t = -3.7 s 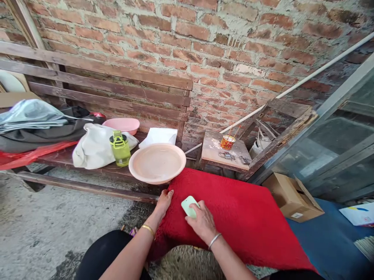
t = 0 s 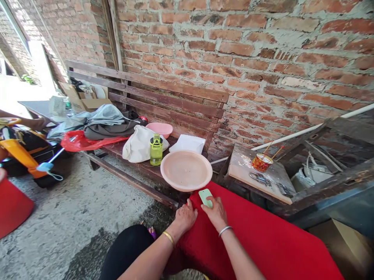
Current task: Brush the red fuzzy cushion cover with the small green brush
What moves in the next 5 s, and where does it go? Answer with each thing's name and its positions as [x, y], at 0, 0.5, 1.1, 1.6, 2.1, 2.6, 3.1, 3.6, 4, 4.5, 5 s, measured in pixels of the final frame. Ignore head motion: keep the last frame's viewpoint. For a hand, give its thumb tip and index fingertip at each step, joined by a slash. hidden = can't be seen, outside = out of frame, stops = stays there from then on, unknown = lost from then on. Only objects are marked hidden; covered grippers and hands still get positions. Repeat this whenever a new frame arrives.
small light green brush: [206, 198] [251, 225] [248, 225] [248, 225] [247, 225] [247, 225] [233, 220] [242, 233] [252, 246] [237, 251] outside
left hand: [194, 209]/[188, 199] [195, 206]/[188, 199] [195, 205]/[188, 199] [203, 206]/[207, 197] [193, 170]/[190, 173] [231, 217]/[229, 219] [219, 230]/[214, 211] [219, 229]/[214, 210] [215, 226]/[211, 209] [214, 226]/[211, 209] unknown
right hand: [206, 205]/[208, 200] [246, 228]/[248, 224] [246, 230]/[248, 225] [245, 229]/[247, 225] [245, 230]/[245, 225] [245, 230]/[245, 225] [230, 226]/[233, 218] unknown

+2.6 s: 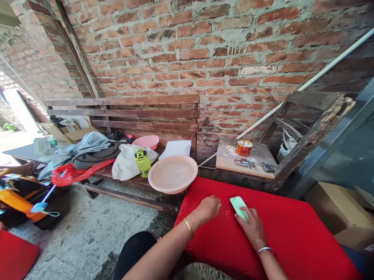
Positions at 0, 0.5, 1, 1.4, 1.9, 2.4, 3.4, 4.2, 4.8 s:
small light green brush: [240, 208] [226, 207] [236, 217] [245, 226] [231, 233] [274, 248] [253, 245] [231, 242] [228, 246]
left hand: [221, 205]/[220, 207] [214, 219]/[209, 203] [214, 219]/[208, 204] [211, 218]/[207, 203] [210, 218]/[206, 203] unknown
right hand: [237, 213]/[239, 209] [224, 213]/[227, 206] unknown

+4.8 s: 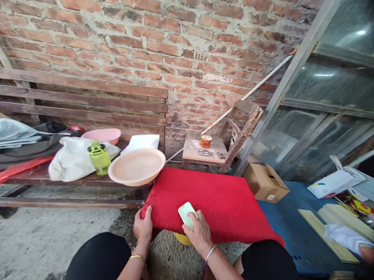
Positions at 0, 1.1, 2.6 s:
small light green brush: [188, 215] [237, 212] [207, 208]
right hand: [186, 226]/[186, 215] [232, 217]/[234, 212] [206, 221]/[208, 211]

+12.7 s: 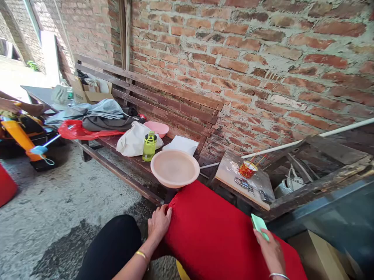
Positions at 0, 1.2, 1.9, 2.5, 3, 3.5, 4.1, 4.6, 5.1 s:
small light green brush: [260, 227] hidden [248, 239] [218, 215] [254, 239] [242, 224] [222, 204] [218, 200] [215, 196]

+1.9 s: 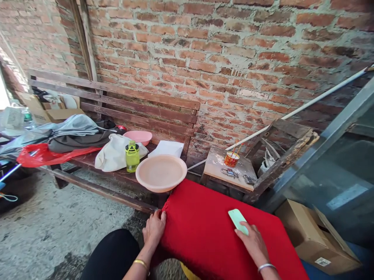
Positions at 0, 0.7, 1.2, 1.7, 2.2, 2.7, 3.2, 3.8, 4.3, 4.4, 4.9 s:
small light green brush: [239, 221] [210, 207] [245, 219] [233, 208] [213, 196] [210, 193] [206, 190] [232, 210] [262, 233] [286, 248] [220, 231]
left hand: [163, 212]/[161, 212] [162, 212]/[160, 212] [162, 212]/[161, 212] [163, 212]/[161, 212] [163, 213]/[161, 212] [163, 212]/[161, 212] [163, 213]/[161, 213] [163, 212]/[161, 212] [165, 213]/[163, 208] [165, 214]/[165, 210] [191, 230]/[188, 214]
right hand: [238, 228]/[239, 224] [209, 213]/[210, 209] [243, 224]/[245, 222] [230, 212]/[232, 211] [213, 202]/[214, 199] unknown

